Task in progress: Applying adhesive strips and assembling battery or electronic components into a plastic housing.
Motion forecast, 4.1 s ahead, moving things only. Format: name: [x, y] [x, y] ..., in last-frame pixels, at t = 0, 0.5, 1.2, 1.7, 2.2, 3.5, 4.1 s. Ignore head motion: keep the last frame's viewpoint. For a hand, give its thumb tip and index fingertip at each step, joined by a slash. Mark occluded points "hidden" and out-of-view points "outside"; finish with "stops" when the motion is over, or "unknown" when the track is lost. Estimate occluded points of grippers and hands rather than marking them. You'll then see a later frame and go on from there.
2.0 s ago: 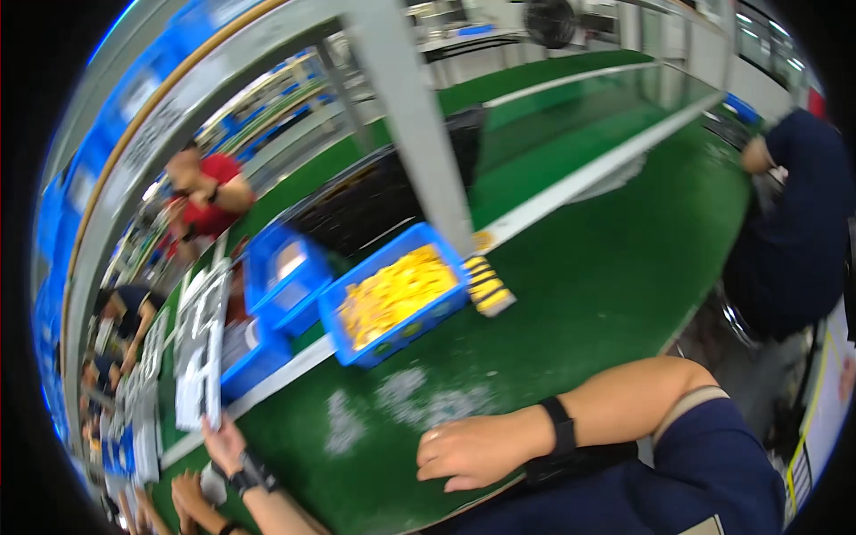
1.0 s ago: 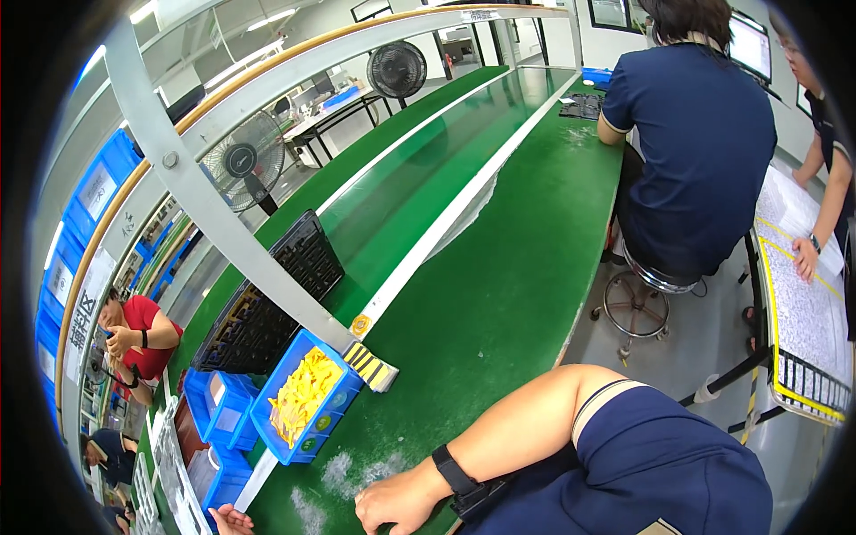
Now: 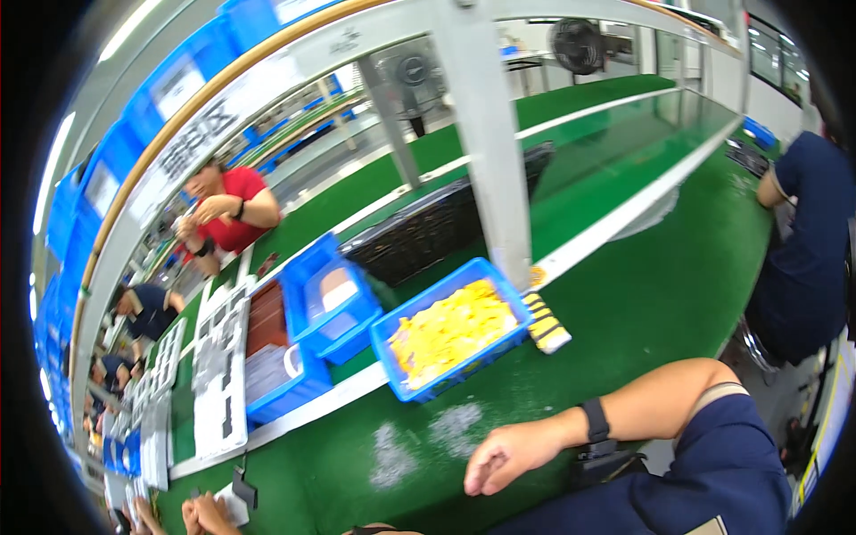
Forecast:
right hand: [489, 495]/[470, 493] [501, 492]/[481, 492] [502, 481]/[484, 486] [494, 485]/[477, 488] [544, 344]/[557, 336] [524, 353]/[540, 310] [527, 346]/[542, 316]

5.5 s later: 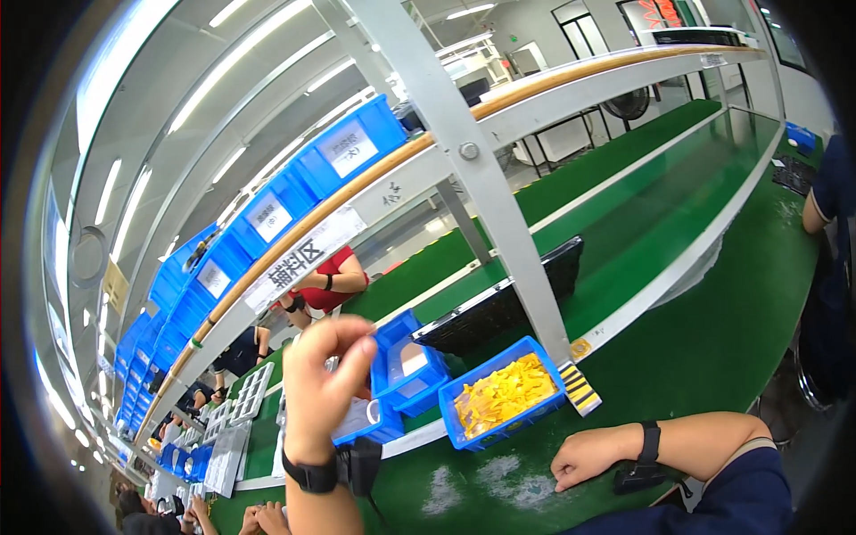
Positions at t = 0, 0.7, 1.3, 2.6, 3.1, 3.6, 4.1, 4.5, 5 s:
left hand: [367, 344]/[365, 332] [300, 130]/[303, 124] [277, 130]/[294, 126] [336, 98]/[326, 132] [336, 98]/[327, 130] [325, 118]/[331, 138] [321, 120]/[331, 135] [328, 121]/[337, 127] [343, 101]/[342, 129]

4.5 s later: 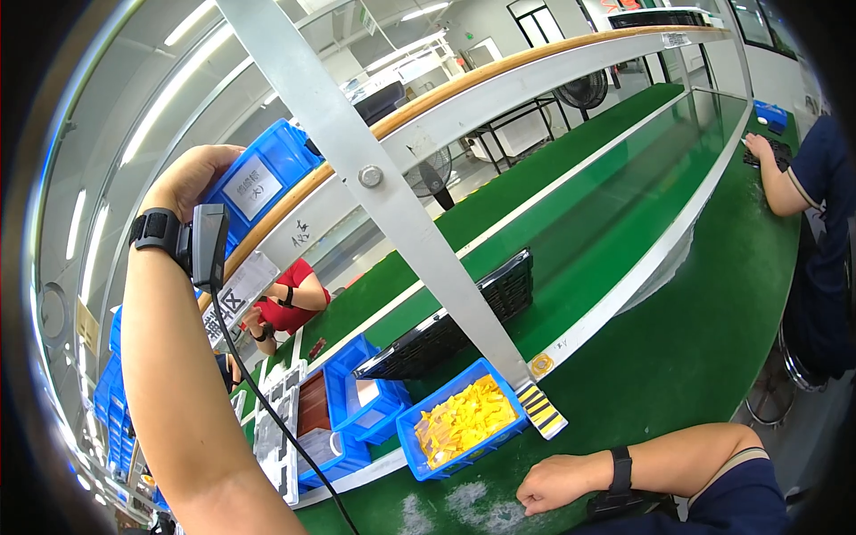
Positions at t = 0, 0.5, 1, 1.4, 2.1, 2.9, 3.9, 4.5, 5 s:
stack of yellow-and-black adhesive strip sheets: hidden hidden hidden hidden hidden [260, 129] [483, 492] [505, 487] [501, 484]
left hand: [241, 156]/[254, 159] [253, 132]/[259, 160] [245, 153]/[251, 154] [251, 160]/[256, 157] [256, 165]/[259, 173] [249, 137]/[249, 137] [470, 480]/[469, 468] [503, 500]/[496, 471] [500, 494]/[494, 467]
right hand: [529, 514]/[537, 504] [529, 513]/[538, 503] [531, 511]/[538, 504] [530, 510]/[535, 502] [524, 513]/[533, 502] [529, 508]/[535, 501] [506, 485]/[499, 443] [513, 476]/[498, 446] [516, 477]/[500, 452]

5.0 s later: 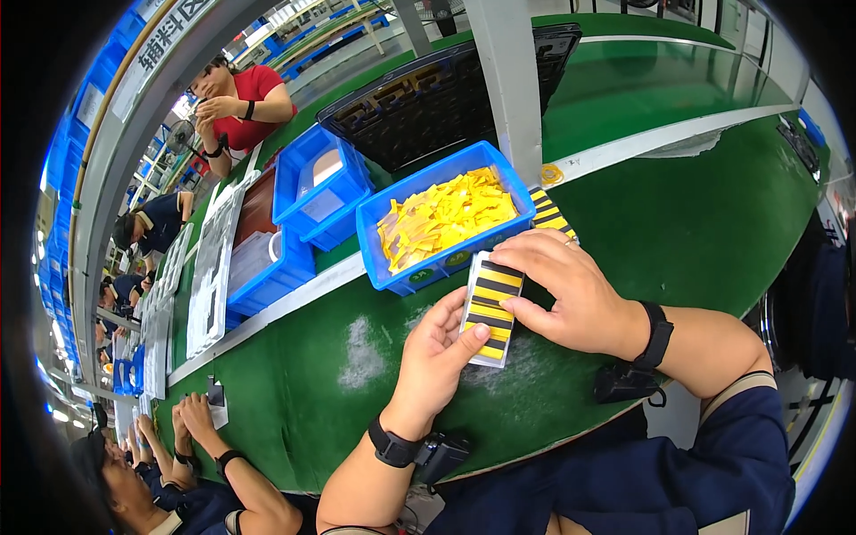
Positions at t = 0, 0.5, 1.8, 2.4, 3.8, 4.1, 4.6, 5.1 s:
stack of yellow-and-black adhesive strip sheets: [491, 310] [492, 311] [487, 328] [497, 321] [500, 333] stops
left hand: [487, 326]/[478, 288] [498, 330]/[482, 291] [481, 339]/[470, 309] [486, 330]/[480, 308] [488, 322]/[492, 320] stops
right hand: [515, 301]/[502, 256] [515, 303]/[501, 271] [498, 305]/[499, 299] [505, 297]/[505, 290] [515, 312]/[510, 306] stops

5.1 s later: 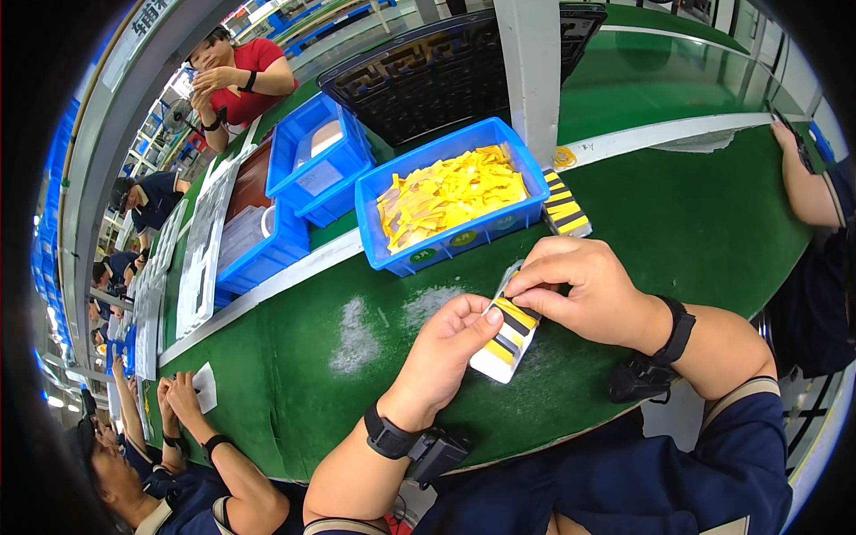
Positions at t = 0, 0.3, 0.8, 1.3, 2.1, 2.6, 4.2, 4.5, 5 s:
stack of yellow-and-black adhesive strip sheets: [507, 328] [507, 328] [510, 330] [508, 329] [503, 309] [508, 311] stops
left hand: [496, 309]/[502, 311] [496, 310]/[504, 313] [499, 314]/[507, 315] [494, 311]/[502, 311] [502, 318]/[491, 300] [502, 316]/[490, 300] [507, 321]/[495, 302] stops
right hand: [525, 300]/[515, 291] [526, 303]/[516, 294] [528, 304]/[518, 297] [529, 298]/[521, 289] [529, 295]/[517, 262] [532, 278]/[519, 254] [527, 294]/[521, 283] [530, 279]/[524, 276] [523, 300]/[523, 289]

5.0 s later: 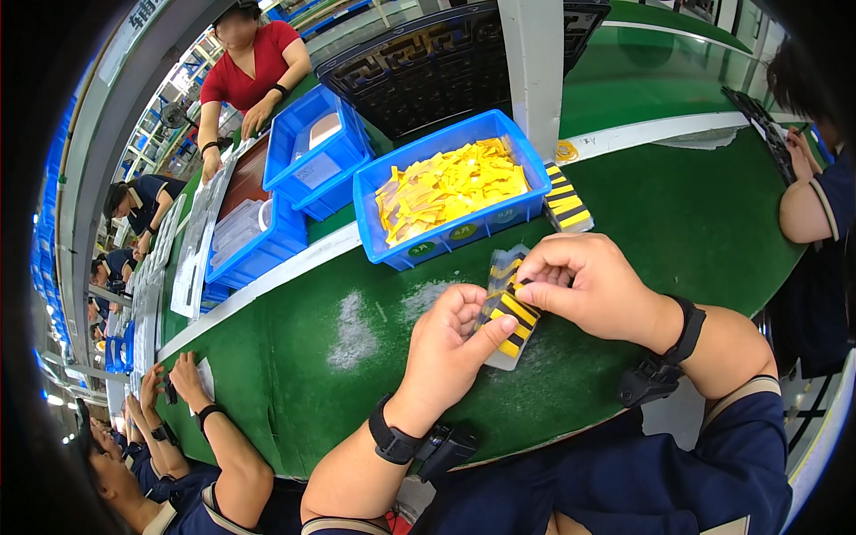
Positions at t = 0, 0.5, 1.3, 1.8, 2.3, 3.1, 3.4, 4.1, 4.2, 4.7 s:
stack of yellow-and-black adhesive strip sheets: [507, 310] [507, 310] [505, 308] [502, 305] [498, 302] [492, 297] [496, 297] [591, 303] [601, 295] [639, 241]
small yellow-and-black adhesive strip piece: hidden hidden hidden hidden hidden [529, 270] [541, 235] [591, 181] [595, 172] [582, 198]
right hand: [523, 295]/[523, 284] [529, 297]/[527, 284] [531, 293]/[531, 281] [527, 287]/[529, 277] [532, 288]/[531, 274] [528, 266]/[523, 256] [547, 228]/[541, 220] [596, 172]/[586, 162] [606, 168]/[595, 152] [594, 187]/[589, 173]

